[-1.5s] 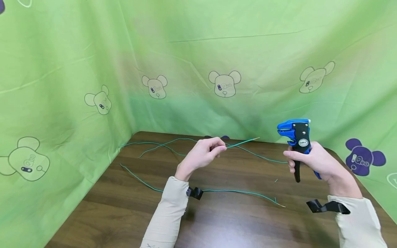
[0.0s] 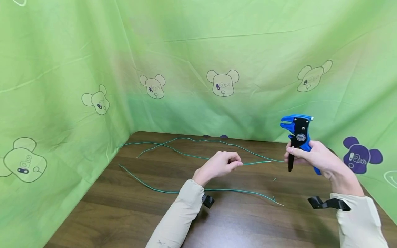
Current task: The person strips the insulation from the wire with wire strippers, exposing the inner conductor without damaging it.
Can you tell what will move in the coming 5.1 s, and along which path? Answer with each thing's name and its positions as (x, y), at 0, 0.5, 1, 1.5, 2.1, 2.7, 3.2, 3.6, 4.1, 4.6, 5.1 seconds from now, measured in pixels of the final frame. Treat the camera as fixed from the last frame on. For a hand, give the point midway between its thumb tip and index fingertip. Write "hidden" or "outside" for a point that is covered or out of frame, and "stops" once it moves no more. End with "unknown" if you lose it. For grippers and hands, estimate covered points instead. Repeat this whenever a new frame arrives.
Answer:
left hand: (252, 165) (257, 172) (262, 180) (265, 178) (271, 170) (274, 165) (283, 165) (284, 167) (284, 165) (281, 167) (281, 162)
right hand: (299, 148) (298, 150) (299, 150) (298, 151) (300, 151) (303, 150) (304, 151) stops

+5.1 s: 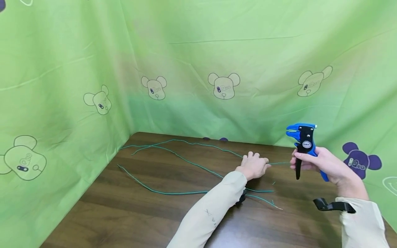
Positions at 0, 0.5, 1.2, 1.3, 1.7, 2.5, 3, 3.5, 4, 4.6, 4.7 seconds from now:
blue and black wire stripper: (306, 143) (306, 143) (307, 143) (307, 143) (304, 144) (301, 144) (298, 144) (296, 144) (290, 146) (283, 146) (281, 147)
green insulated wire: (209, 145) (209, 148) (208, 155) (207, 154) (205, 156) (204, 158) (203, 161) (197, 164) (190, 165) (184, 166) (182, 166)
left hand: (280, 166) (277, 160) (271, 158) (271, 158) (271, 156) (268, 152) (264, 150) (257, 147) (250, 146) (245, 144) (243, 144)
right hand: (306, 155) (307, 154) (307, 154) (306, 155) (305, 155) (302, 156) (300, 156) (297, 156) (292, 158) (283, 159) (282, 160)

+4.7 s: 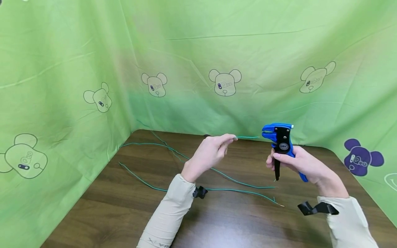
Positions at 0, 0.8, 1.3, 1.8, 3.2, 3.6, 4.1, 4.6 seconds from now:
blue and black wire stripper: (283, 144) (272, 148) (269, 152) (269, 152) (268, 146) (270, 145) stops
right hand: (284, 157) (271, 164) (270, 167) (271, 168) (268, 162) (270, 162) (271, 162) (274, 162)

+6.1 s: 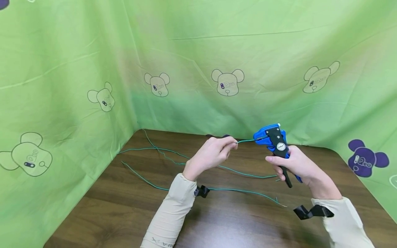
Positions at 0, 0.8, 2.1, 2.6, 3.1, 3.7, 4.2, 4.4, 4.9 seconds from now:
blue and black wire stripper: (279, 144) (311, 136) (297, 148) (294, 157) (293, 160) (293, 166) (293, 170) (294, 172) (294, 174)
green insulated wire: (182, 164) (173, 169) (190, 166) (191, 171) (191, 175) (189, 179) (187, 183) (187, 182) (182, 179)
left hand: (246, 146) (239, 142) (253, 154) (257, 165) (259, 171) (257, 178) stops
right hand: (285, 165) (309, 153) (308, 158) (304, 163) (305, 165) (305, 169) (307, 172) (308, 173) unknown

